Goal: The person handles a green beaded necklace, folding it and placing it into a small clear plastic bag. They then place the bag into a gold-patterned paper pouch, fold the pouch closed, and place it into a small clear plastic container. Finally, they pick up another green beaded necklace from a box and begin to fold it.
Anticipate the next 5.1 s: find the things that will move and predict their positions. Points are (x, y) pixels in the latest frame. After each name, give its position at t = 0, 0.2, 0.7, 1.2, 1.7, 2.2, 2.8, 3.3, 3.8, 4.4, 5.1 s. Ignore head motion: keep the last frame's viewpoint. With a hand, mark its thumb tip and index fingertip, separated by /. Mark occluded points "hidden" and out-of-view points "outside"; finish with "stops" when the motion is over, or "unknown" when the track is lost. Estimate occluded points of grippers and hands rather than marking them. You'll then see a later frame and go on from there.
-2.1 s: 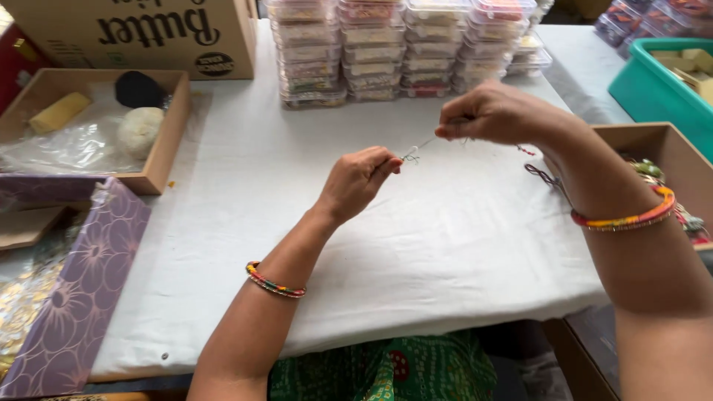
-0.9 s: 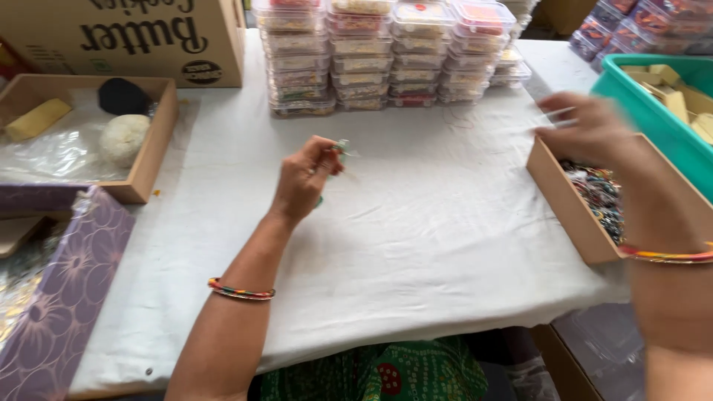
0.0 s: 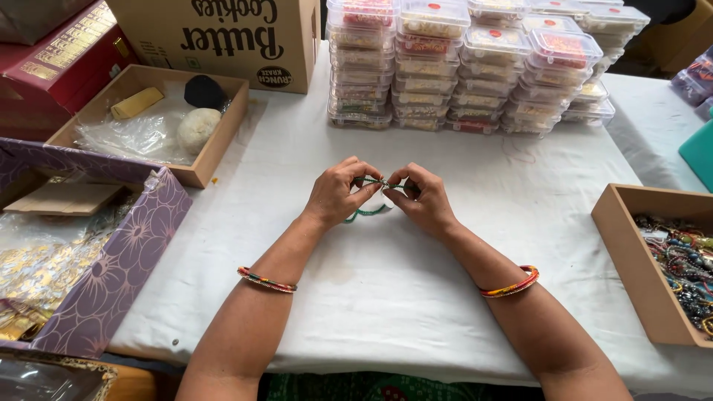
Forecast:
green beaded necklace: (369, 208) (371, 210) (375, 210) (390, 198) (364, 205) (366, 208) (375, 207) (380, 203) (375, 207) (376, 208) (370, 211)
left hand: (377, 185)/(378, 180) (382, 184)/(378, 182) (381, 179)/(373, 191) (382, 191)/(381, 171) (380, 194)/(377, 192) (366, 165)/(367, 158) (381, 186)/(377, 181) (382, 181)/(377, 186) (384, 181)/(373, 187) (383, 186)/(379, 187) (377, 176)/(379, 177)
right hand: (387, 192)/(394, 184) (385, 189)/(389, 185) (385, 189)/(388, 186) (391, 180)/(388, 189) (388, 187)/(385, 195) (387, 189)/(389, 185) (385, 191)/(382, 190) (385, 190)/(383, 184) (387, 186)/(384, 194) (389, 187)/(386, 199) (385, 194)/(389, 184)

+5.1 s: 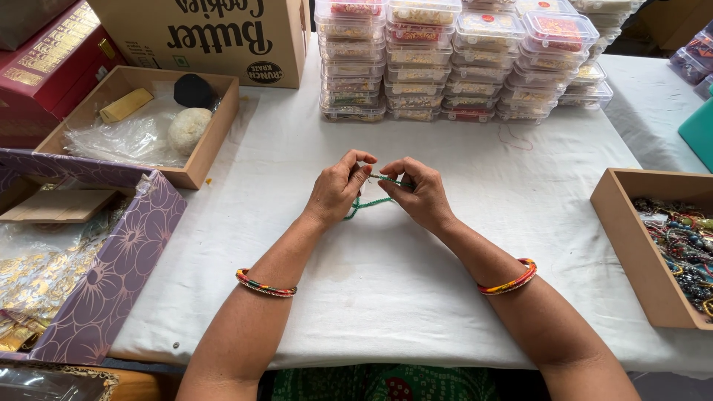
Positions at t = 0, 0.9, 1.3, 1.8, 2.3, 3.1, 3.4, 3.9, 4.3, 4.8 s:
green beaded necklace: (367, 203) (372, 200) (373, 201) (363, 192) (364, 186) (365, 186) (365, 187) (365, 186) stops
left hand: (372, 167)/(374, 169) (373, 181)/(376, 179) (371, 178)/(374, 176) (375, 131)/(372, 128) (368, 142)/(371, 147) (376, 145)/(373, 148) (373, 143)/(371, 153) (376, 149)/(375, 150) (375, 147)/(374, 152) (365, 137)/(368, 145)
right hand: (381, 185)/(384, 175) (389, 174)/(391, 175) (382, 184)/(385, 174) (385, 131)/(381, 135) (380, 150)/(380, 149) (380, 153)/(382, 150) (379, 154)/(380, 151) (381, 151)/(383, 144) (382, 148)/(385, 146) (400, 133)/(404, 127)

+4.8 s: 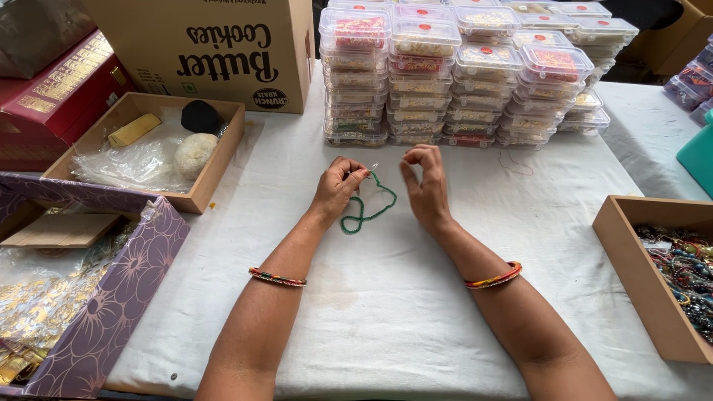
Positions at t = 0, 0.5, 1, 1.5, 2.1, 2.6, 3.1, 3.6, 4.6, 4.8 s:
green beaded necklace: (368, 212) (365, 217) (364, 216) (367, 214) (365, 217) (365, 218) (365, 218) (368, 217) (440, 170) (438, 197)
left hand: (365, 169)/(368, 176) (375, 181)/(374, 182) (374, 178)/(373, 180) (367, 184)/(361, 179) (378, 174)/(375, 170) (375, 171)/(372, 173) (376, 172)/(371, 176) (355, 158)/(360, 163) (282, 165)/(286, 157) (319, 162)/(321, 157)
right hand: (399, 165)/(402, 160) (381, 181)/(383, 179) (380, 182)/(382, 178) (386, 175)/(386, 173) (383, 177)/(384, 177) (379, 183)/(381, 179) (378, 185)/(380, 180) (398, 169)/(399, 166) (554, 165)/(559, 165) (500, 142)/(518, 139)

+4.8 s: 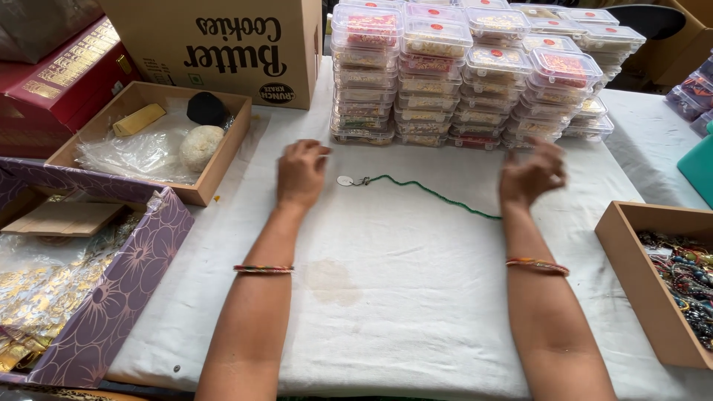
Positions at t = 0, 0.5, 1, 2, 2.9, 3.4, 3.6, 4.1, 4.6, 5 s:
green beaded necklace: (443, 198) (475, 210) (476, 210) (475, 206) (451, 156) (468, 188) (467, 186) (466, 181) stops
left hand: (326, 159)/(328, 154) (362, 174)/(361, 176) (381, 186)/(374, 182) (372, 167)/(371, 149) (353, 163)/(342, 166) (374, 179)/(363, 179) (367, 168)/(361, 177) (366, 171)/(363, 176) (359, 157)/(365, 160) (363, 162)/(369, 166)
right hand: (507, 146)/(526, 143) (388, 188)/(389, 185) (394, 176)/(395, 173) (386, 190)/(384, 185) (553, 146)/(557, 148) (393, 170)/(396, 150) (374, 185)/(374, 178) (385, 177)/(385, 175) stops

